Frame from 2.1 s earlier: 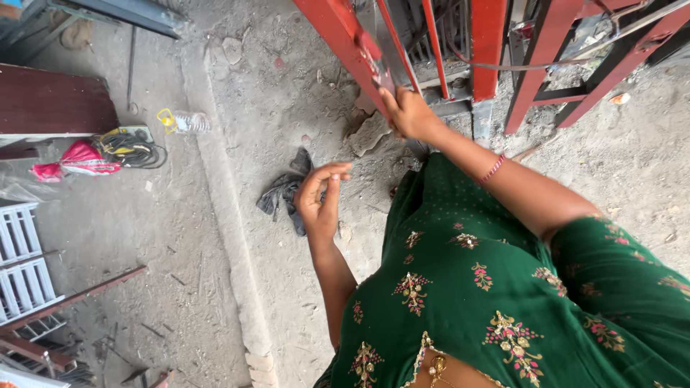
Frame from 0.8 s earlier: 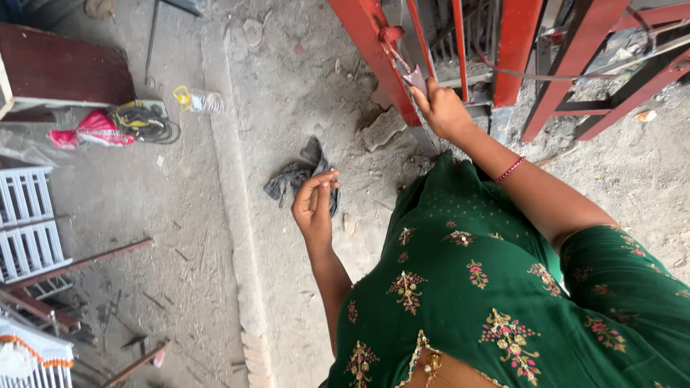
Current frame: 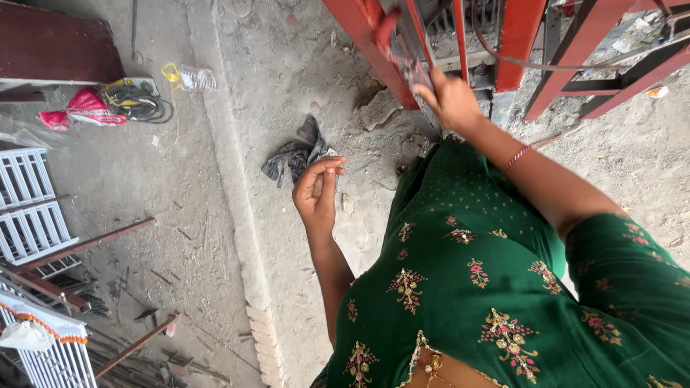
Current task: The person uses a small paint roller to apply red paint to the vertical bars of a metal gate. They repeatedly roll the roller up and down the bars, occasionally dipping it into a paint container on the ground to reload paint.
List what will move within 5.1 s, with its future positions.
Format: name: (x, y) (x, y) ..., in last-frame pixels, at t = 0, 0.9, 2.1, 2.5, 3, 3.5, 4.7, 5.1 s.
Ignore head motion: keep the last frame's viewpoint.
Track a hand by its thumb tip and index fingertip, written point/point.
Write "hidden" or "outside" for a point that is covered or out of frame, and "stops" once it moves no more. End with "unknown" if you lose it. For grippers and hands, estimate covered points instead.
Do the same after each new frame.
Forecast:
small red paint roller: (415, 71) (419, 83) (408, 84) (422, 100) (416, 89) (411, 105) (418, 114) (412, 115)
left hand: (330, 167)/(336, 162) (343, 170)/(349, 165) (349, 172)/(355, 168) (327, 195)/(332, 188) (330, 194)/(334, 189) (349, 173)/(355, 170) (324, 195)/(330, 192) (344, 177)/(351, 176)
right hand: (412, 85)/(430, 72) (410, 90)/(428, 90) (403, 104)/(414, 122) (425, 113)/(432, 136) (408, 94)/(415, 117) (394, 116)/(399, 129) (410, 114)/(414, 133) (405, 121)/(410, 138)

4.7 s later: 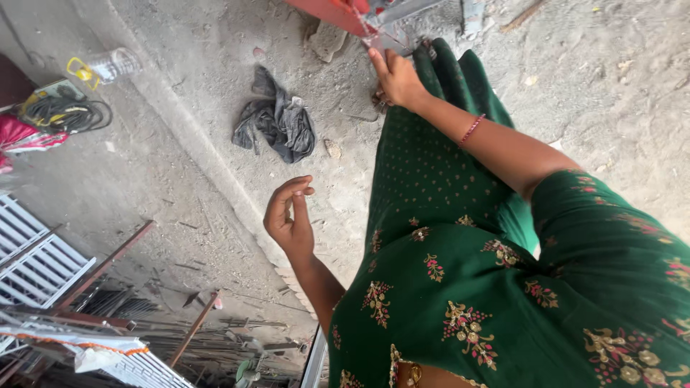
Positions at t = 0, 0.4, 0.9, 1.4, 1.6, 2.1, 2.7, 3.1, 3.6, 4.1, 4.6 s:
small red paint roller: (374, 40) (367, 43) (363, 52) (353, 32) (356, 38) (342, 21) (367, 52) (352, 32) (349, 31) (352, 43) (349, 30)
left hand: (299, 187)/(305, 182) (313, 163)/(320, 159) (325, 154)/(333, 153) (329, 154)/(338, 152) (329, 152)/(338, 150) (339, 146)/(348, 145) (310, 157)/(318, 153) (311, 138)/(318, 133) (298, 129)/(305, 124) (296, 131)/(304, 126) (292, 129)/(299, 126)
right hand: (366, 44)/(377, 63) (363, 55)/(374, 72) (355, 59)/(363, 75) (350, 45)/(356, 64) (349, 47)/(356, 68) (340, 38)/(346, 48) (358, 56)/(358, 51) (348, 50)/(354, 56) (347, 48)/(352, 46) (341, 55)/(343, 44) (340, 51)/(343, 42)

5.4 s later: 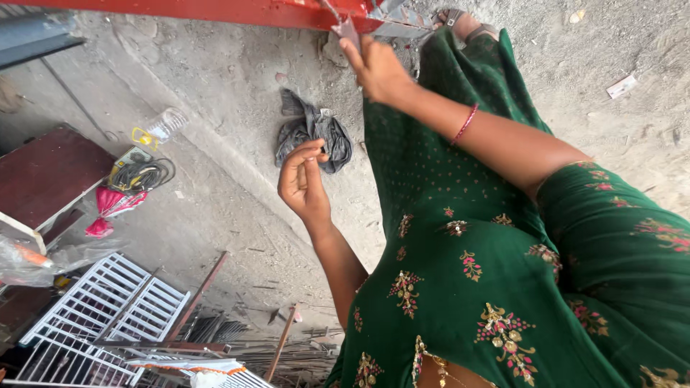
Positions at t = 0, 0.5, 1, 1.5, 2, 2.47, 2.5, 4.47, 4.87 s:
small red paint roller: (346, 29) (355, 40) (338, 17) (359, 47) (348, 28) (349, 28) (354, 31) (424, 37) (389, 19)
left hand: (310, 154)/(316, 150) (307, 136)/(313, 131) (280, 118)/(278, 105) (209, 99)/(188, 62) (188, 107)/(178, 42) (191, 117)/(180, 48) (193, 119)/(182, 51) unknown
right hand: (352, 54)/(363, 59) (340, 42)/(360, 54) (333, 39)/(348, 42) (345, 54)/(366, 69) (339, 46)/(361, 61) (343, 39)/(367, 59) (346, 41)/(369, 60) (430, 35)/(437, 63) (395, 28)/(401, 44)

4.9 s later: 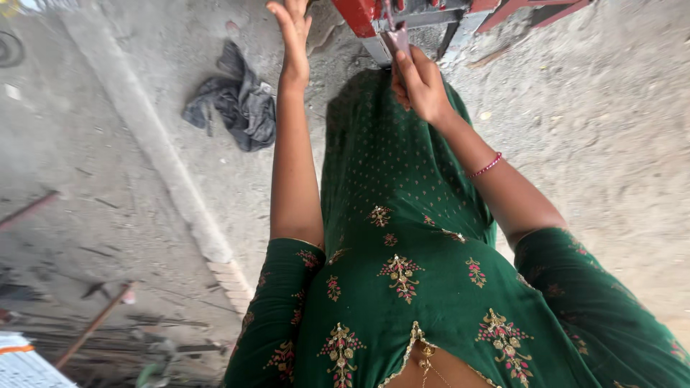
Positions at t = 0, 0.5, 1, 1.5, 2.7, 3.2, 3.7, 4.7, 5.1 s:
small red paint roller: (396, 38) (363, 17) (360, 29) (360, 13) (384, 47) (376, 30) (374, 30) (363, 21) (362, 22)
left hand: (263, 0)/outside (253, 12)/outside (248, 5)/outside (250, 7)/outside (257, 10)/outside (255, 22)/outside (253, 19)/outside (244, 8)/outside (247, 9)/outside
right hand: (398, 49)/(394, 65) (359, 24)/(363, 23) (344, 22)/(358, 41) (344, 18)/(360, 40) (376, 58)/(395, 65) (367, 42)/(384, 50) (365, 51)/(369, 31) (339, 14)/(359, 3) (340, 13)/(359, 3)

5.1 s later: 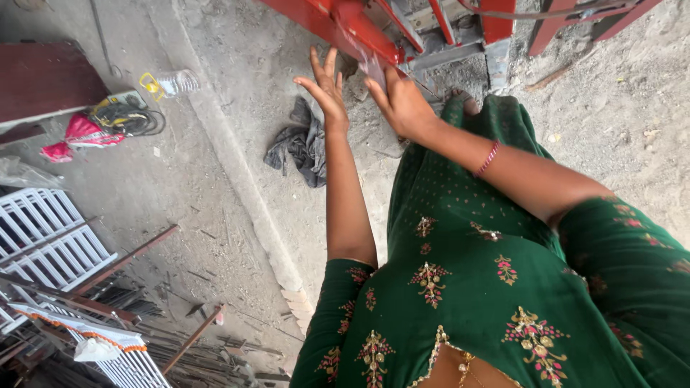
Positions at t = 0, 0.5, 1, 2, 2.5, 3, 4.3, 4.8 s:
small red paint roller: (372, 67) (370, 48) (384, 76) (367, 32) (362, 43) (353, 34) (331, 35) outside
left hand: (287, 71)/(306, 31) (289, 73)/(308, 31) (291, 75)/(311, 34) (288, 88)/(306, 45) (293, 84)/(313, 42) (280, 107)/(298, 66) (290, 101)/(307, 72) (295, 105)/(288, 95)
right hand: (349, 63)/(370, 52) (356, 58)/(379, 58) (364, 76)/(389, 68) (360, 50)/(379, 32) (363, 67)/(385, 60) (355, 61)/(373, 48) (320, 53)/(345, 40) outside

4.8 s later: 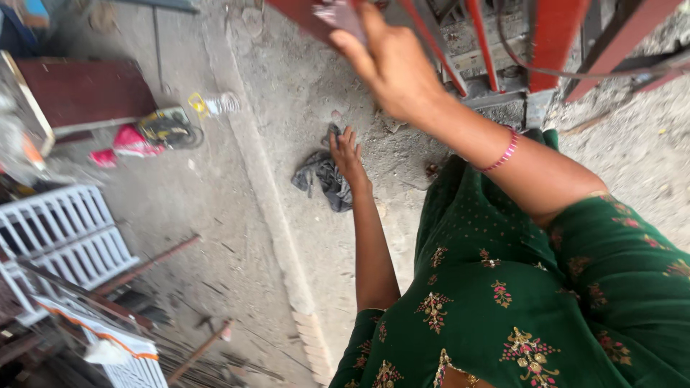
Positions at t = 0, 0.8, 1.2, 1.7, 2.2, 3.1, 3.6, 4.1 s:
small red paint roller: (340, 15) (362, 26) (368, 43) (375, 43) (380, 50) outside (414, 48) (400, 4)
left hand: (338, 135)/(331, 125) (375, 76)/(372, 38) (412, 77)/(372, 45) (413, 81)/(385, 47) (410, 92)/(380, 56) (351, 165)/(365, 143) (347, 165)/(359, 148) (350, 178)/(363, 162)
right hand: (344, 40)/(363, 18) (359, 46)/(378, 30) (356, 55)/(373, 30) (361, 52)/(381, 39) (373, 74)/(396, 61) (346, 3)/outside (413, 75)/(440, 34) (400, 32)/outside

